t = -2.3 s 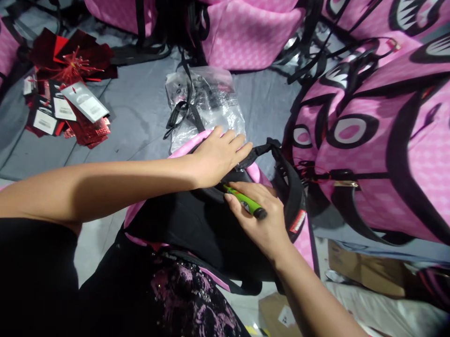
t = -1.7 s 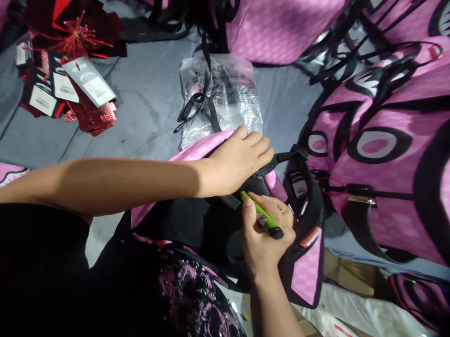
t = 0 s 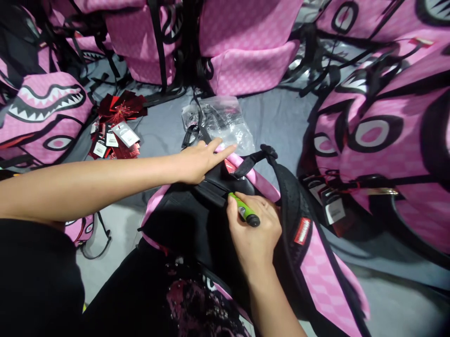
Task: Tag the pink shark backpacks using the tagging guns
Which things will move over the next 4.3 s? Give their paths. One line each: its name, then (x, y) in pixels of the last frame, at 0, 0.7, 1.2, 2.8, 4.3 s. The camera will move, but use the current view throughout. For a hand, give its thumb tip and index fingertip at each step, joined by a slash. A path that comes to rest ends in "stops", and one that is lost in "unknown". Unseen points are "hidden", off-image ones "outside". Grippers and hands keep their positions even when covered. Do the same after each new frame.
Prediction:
green pen-shaped tool: (243, 209) (223, 195) (227, 197) (217, 192) (224, 150)
pink shark backpack: (239, 239) (226, 224) (220, 225) (223, 230) (185, 200)
left hand: (200, 173)/(235, 146) (201, 169)/(234, 148) (198, 170)/(234, 148) (201, 171)/(234, 147) (164, 186)/(182, 155)
right hand: (228, 196)/(229, 194) (207, 183)/(211, 181) (212, 190)/(218, 185) (205, 186)/(209, 182) (192, 149)/(190, 142)

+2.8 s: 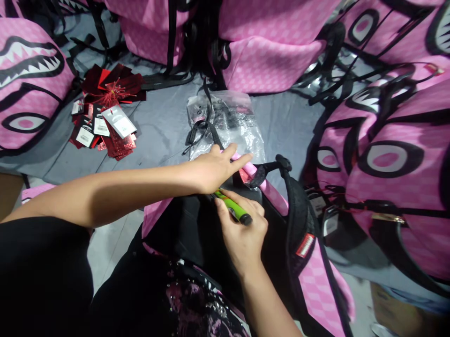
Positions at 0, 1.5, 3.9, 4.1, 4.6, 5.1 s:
green pen-shaped tool: (233, 207) (237, 154) hidden hidden (322, 160) (225, 204)
pink shark backpack: (236, 248) (195, 212) (190, 220) (198, 233) (205, 243) (184, 265)
small black card: hidden hidden hidden hidden (269, 166) (188, 188)
left hand: (212, 178)/(252, 155) (170, 194)/(194, 160) (167, 187)/(194, 155) (167, 185)/(192, 155) (163, 182)/(192, 155) (178, 196)/(174, 200)
right hand: (221, 200)/(224, 194) (199, 149)/(198, 141) unknown

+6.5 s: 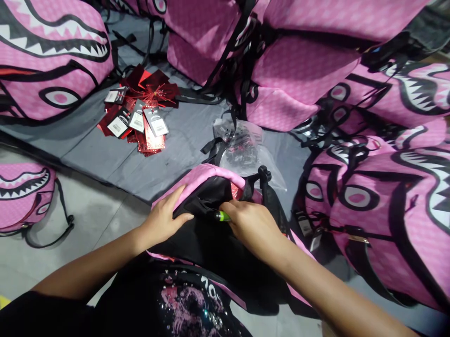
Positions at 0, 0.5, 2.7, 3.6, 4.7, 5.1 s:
green pen-shaped tool: (223, 216) (201, 206) outside (307, 307) (355, 303) (298, 247)
pink shark backpack: (225, 239) (218, 235) (433, 221) (373, 196) stops
pink shark backpack: hidden hidden hidden (256, 217) (229, 194) (235, 196)
left hand: (189, 213)/(186, 185) (186, 211)/(183, 186) (294, 44)/(301, 25) (189, 170)/(182, 155) (277, 216)/(273, 199) (292, 187)/(272, 164)
right hand: (233, 214)/(224, 216) (213, 204)/(204, 200) outside/(449, 225) (315, 305)/(310, 304) (326, 274)/(369, 286) (289, 232)/(303, 231)

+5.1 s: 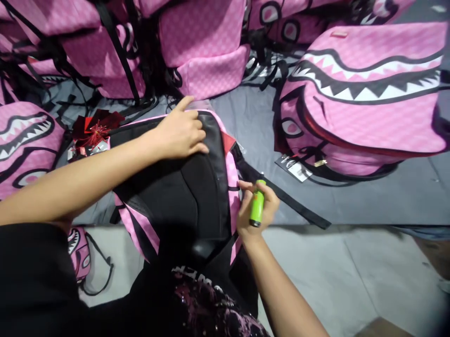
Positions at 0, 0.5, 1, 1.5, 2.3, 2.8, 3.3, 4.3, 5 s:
green pen-shaped tool: (257, 205) (260, 192) (255, 189) (256, 188) (255, 180) (249, 200) (323, 312) (216, 242) (238, 210)
pink shark backpack: (176, 187) (171, 180) (169, 176) (168, 174) (170, 178) (173, 202) (197, 274) (216, 233) (217, 235)
left hand: (215, 154)/(198, 141) (215, 183)/(211, 181) (215, 182)/(211, 181) (214, 181)/(211, 181) (216, 182)/(208, 179) (204, 187)/(198, 178) (237, 261)/(203, 234) (205, 192)/(225, 146) (208, 184)/(214, 142)
right hand: (246, 194)/(255, 186) (231, 184)/(233, 185) (226, 184)/(231, 184) (228, 183)/(232, 185) (228, 177)/(229, 181) (225, 194)/(224, 190) (265, 259)/(255, 285) (211, 228)/(200, 227) (223, 208)/(218, 196)

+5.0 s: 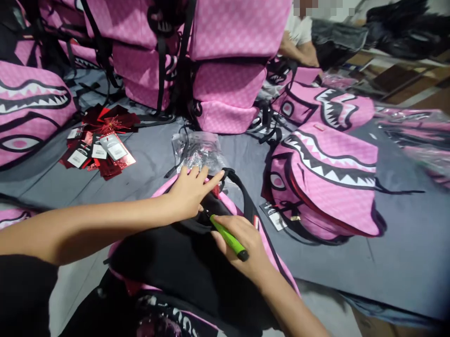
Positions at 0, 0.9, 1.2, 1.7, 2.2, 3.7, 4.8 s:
green pen-shaped tool: (229, 238) (218, 229) (213, 226) (213, 225) (213, 233) (190, 213) (218, 218)
pink shark backpack: (200, 257) (193, 244) (190, 243) (197, 249) (215, 258) (214, 246) (201, 249)
left hand: (203, 206)/(221, 171) (203, 198)/(215, 173) (204, 199)/(215, 173) (202, 199)/(215, 173) (174, 206)/(210, 171) (173, 191)/(198, 167) (165, 194)/(189, 169)
right hand: (215, 233)/(214, 220) (207, 222)/(205, 216) (205, 221)/(205, 216) (206, 219)/(206, 217) (207, 224)/(206, 221) (181, 208)/(180, 203) (216, 207)/(208, 200)

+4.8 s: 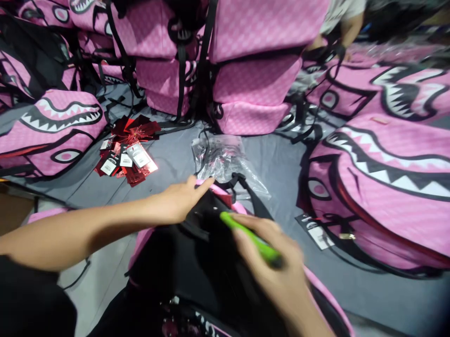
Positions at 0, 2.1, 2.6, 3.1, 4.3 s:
green pen-shaped tool: (250, 238) hidden hidden hidden (200, 228)
pink shark backpack: (229, 267) (224, 244) (228, 232) (219, 236) (192, 254)
clear plastic bag of cards: (226, 161) (231, 157) (235, 159) (239, 160) (239, 160)
left hand: (189, 204)/(213, 178) (170, 200)/(188, 177) (167, 202)/(191, 178) (171, 202)/(195, 176) (170, 225)/(168, 201)
right hand: (246, 225)/(237, 216) (244, 170)/(246, 165) unknown

